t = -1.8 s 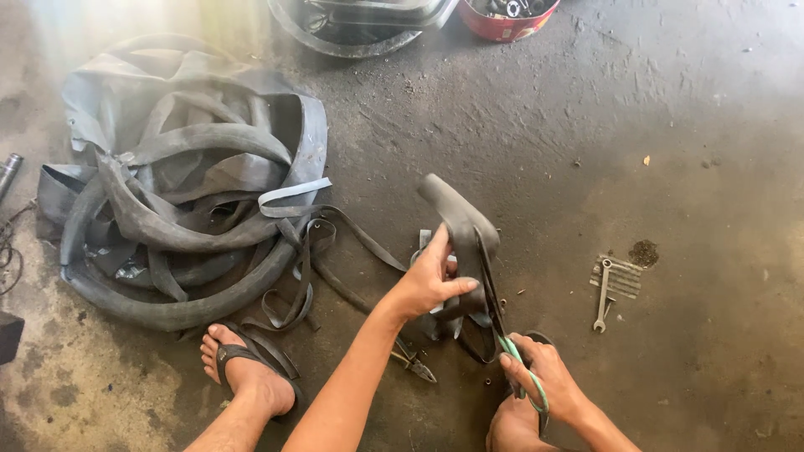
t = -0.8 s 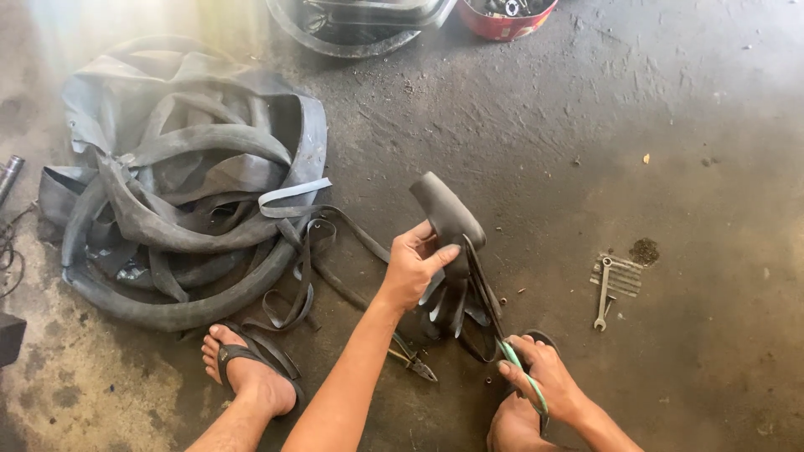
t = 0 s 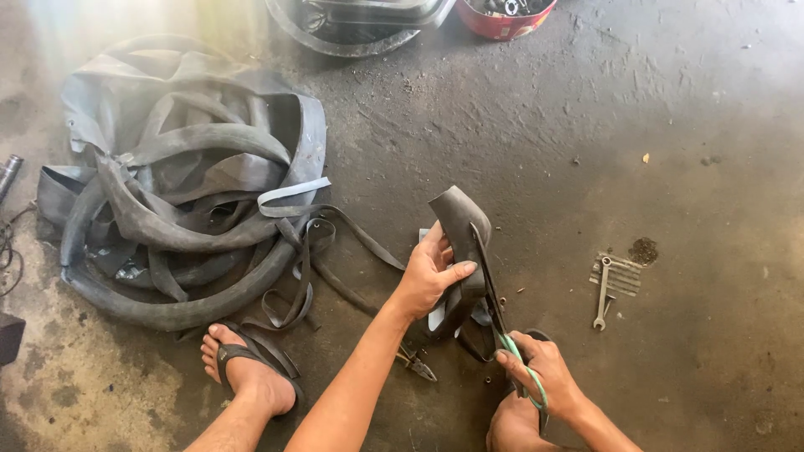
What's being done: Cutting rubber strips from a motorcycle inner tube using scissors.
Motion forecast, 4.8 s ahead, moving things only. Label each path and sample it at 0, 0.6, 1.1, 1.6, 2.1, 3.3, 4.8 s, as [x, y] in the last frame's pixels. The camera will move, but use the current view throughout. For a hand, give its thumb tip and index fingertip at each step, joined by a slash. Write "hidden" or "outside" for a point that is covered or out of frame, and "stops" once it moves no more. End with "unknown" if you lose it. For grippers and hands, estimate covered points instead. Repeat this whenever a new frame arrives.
green-handled scissors: [500, 328] [502, 324] [504, 327] [497, 331] [496, 333] [509, 316] [587, 294]
bundle of rubber strips: [460, 266] [466, 273] [466, 272] [459, 282] [456, 285] [450, 282] [646, 126]
left hand: [474, 268]/[463, 213] [480, 284]/[471, 218] [473, 266]/[466, 219] [469, 264]/[461, 209] [470, 270]/[470, 222] [443, 254]/[438, 195] [630, 159]/[601, 59]
right hand: [498, 353]/[514, 358] [500, 349]/[511, 358] [502, 350]/[516, 362] [496, 362]/[507, 353] [495, 361]/[512, 361] [501, 343]/[510, 344] [579, 319]/[597, 302]

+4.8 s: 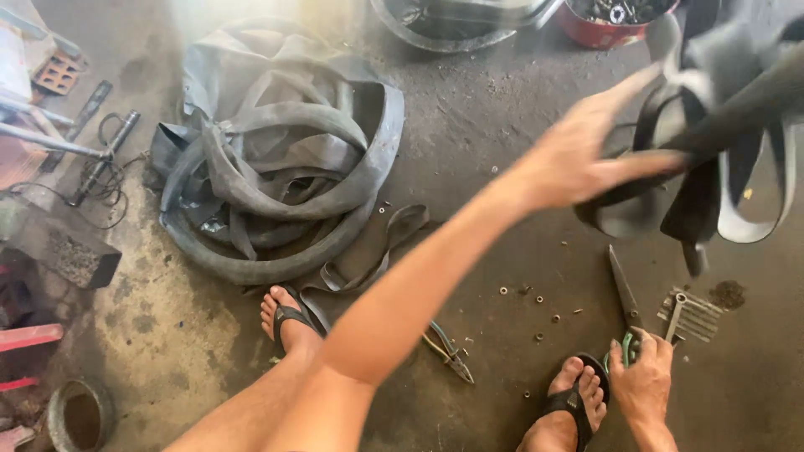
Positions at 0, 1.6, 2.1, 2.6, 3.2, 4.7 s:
green-handled scissors: [631, 319] [629, 285] stops
bundle of rubber strips: [703, 138] [584, 166] stops
narrow gray inner tube: [239, 232] [239, 232] [229, 213] [68, 149] [94, 371] [523, 136]
left hand: [670, 167]/[651, 63] [255, 223]/[229, 218] [218, 206]/[221, 208] outside [17, 78]/[74, 59] [426, 229]/[429, 210]

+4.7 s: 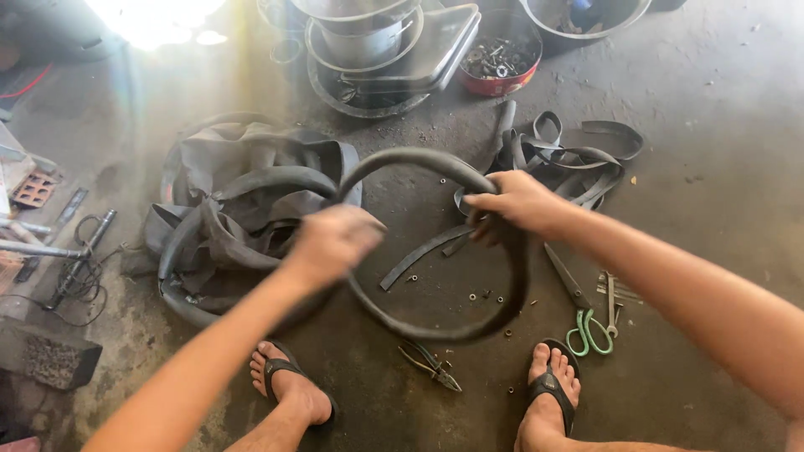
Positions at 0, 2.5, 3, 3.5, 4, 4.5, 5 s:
green-handled scissors: [579, 301] [467, 344] [462, 340] [464, 340] [467, 342] [465, 340] [458, 334]
narrow gray inner tube: [433, 163] [400, 198] [402, 200] [403, 199] [411, 200] stops
left hand: [377, 240]/[376, 226] [426, 315]/[422, 301] [428, 313]/[423, 299] [429, 311]/[423, 298] [433, 317]/[421, 294] [433, 314]/[422, 292] [434, 311]/[425, 302]
right hand: [468, 198]/[471, 206] [490, 416]/[496, 442] [475, 364]/[485, 391] [466, 368]/[491, 387] [471, 374]/[496, 387] [470, 370]/[494, 381] [460, 360]/[484, 380]

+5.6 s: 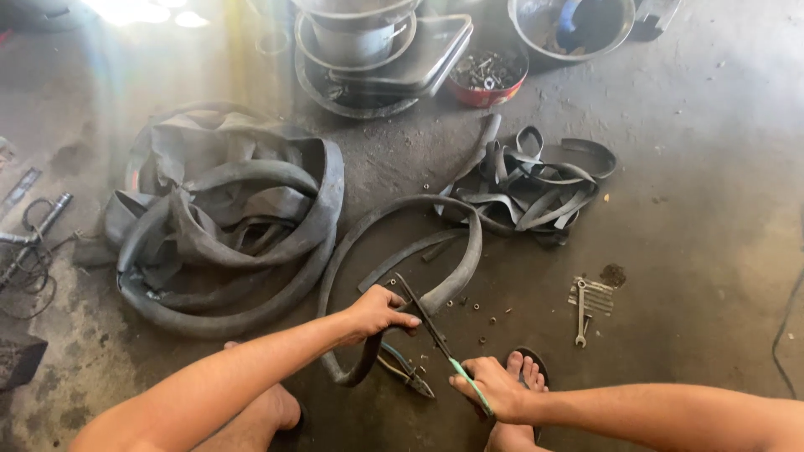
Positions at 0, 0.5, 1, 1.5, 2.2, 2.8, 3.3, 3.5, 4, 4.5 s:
green-handled scissors: [443, 348] [435, 343] [450, 331] [493, 228] [511, 278] [492, 301] [486, 294] [485, 296] [482, 288] [488, 156]
narrow gray inner tube: [403, 202] [399, 210] [401, 209] [390, 210] [383, 209] [362, 221] [367, 220] [366, 220] [366, 222] [348, 240]
left hand: [416, 323]/[414, 322] [419, 328]/[415, 326] [410, 324]/[407, 326] [441, 330]/[450, 325] [445, 267]/[451, 265] [444, 258]/[447, 260] [448, 263]/[451, 261] [444, 263]/[448, 262] [432, 261]/[435, 261] [442, 190]/[455, 182]
right hand: [452, 379]/[474, 385] [441, 367]/[463, 387] [456, 362]/[470, 373] [490, 252]/[495, 275] [516, 315]/[524, 313] [500, 339]/[519, 331] [490, 329]/[512, 323] [488, 329]/[517, 327] [486, 318]/[501, 320] [456, 221]/[471, 196]

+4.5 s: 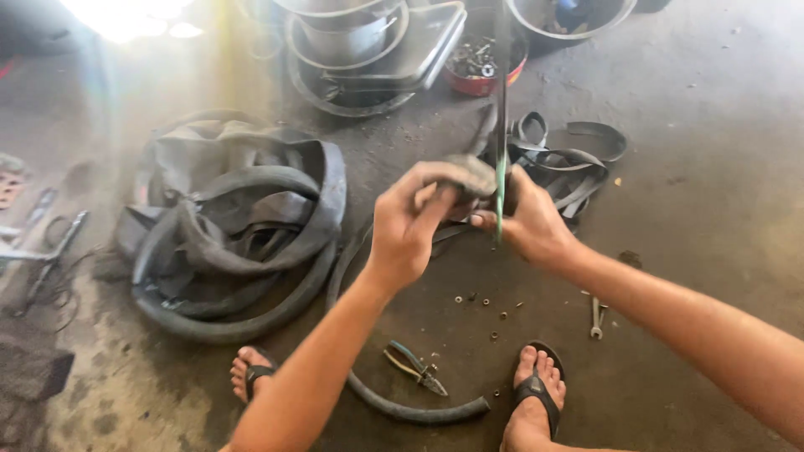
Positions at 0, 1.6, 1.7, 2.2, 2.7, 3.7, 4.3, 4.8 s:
green-handled scissors: [502, 144] hidden [717, 89] [438, 235] [486, 208] [463, 199] [468, 150] [422, 339]
narrow gray inner tube: [356, 245] [362, 291] [362, 269] [416, 267] [418, 251] [414, 233] [342, 186] [348, 187]
left hand: [450, 188]/[465, 178] [208, 167]/[192, 123] [244, 169]/[228, 128] [420, 263]/[418, 261] [397, 265]/[374, 265] [403, 191]/[435, 198] [313, 152]/[337, 151] [307, 154]/[341, 144]

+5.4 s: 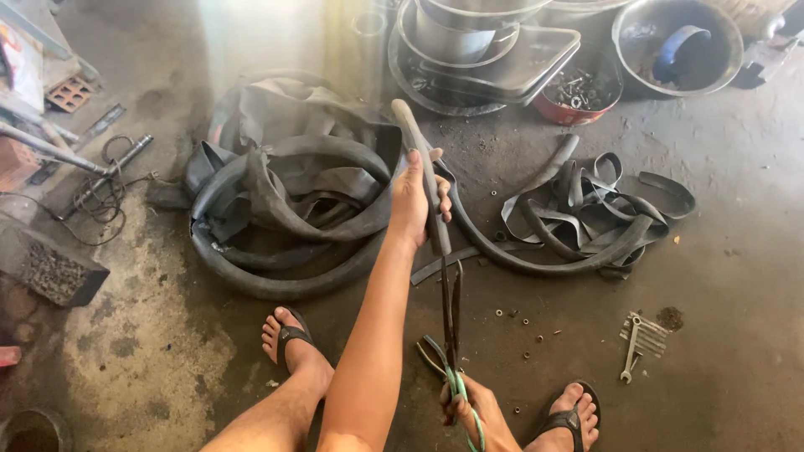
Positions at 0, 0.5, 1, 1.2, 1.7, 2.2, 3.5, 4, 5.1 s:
green-handled scissors: [452, 355] [474, 327] [478, 326] [479, 326] [479, 326] [479, 326] [498, 305] [499, 304] [493, 276]
narrow gray inner tube: [430, 188] [477, 201] [481, 200] [482, 200] [482, 199] [480, 200] [500, 195] [499, 194] [483, 188]
left hand: [412, 151]/[440, 153] [467, 173]/[491, 179] [472, 172]/[496, 179] [474, 171]/[497, 179] [469, 171]/[497, 177] [461, 171]/[494, 175] [487, 191]/[516, 200] [485, 191]/[516, 199] [470, 178]/[506, 189]
right hand: [461, 396]/[445, 398] [481, 370]/[457, 369] [492, 367]/[462, 366] [491, 368]/[463, 368] [485, 365]/[472, 372] [473, 360]/[471, 371] [499, 333]/[493, 351] [496, 333]/[497, 355] [500, 304]/[494, 324]

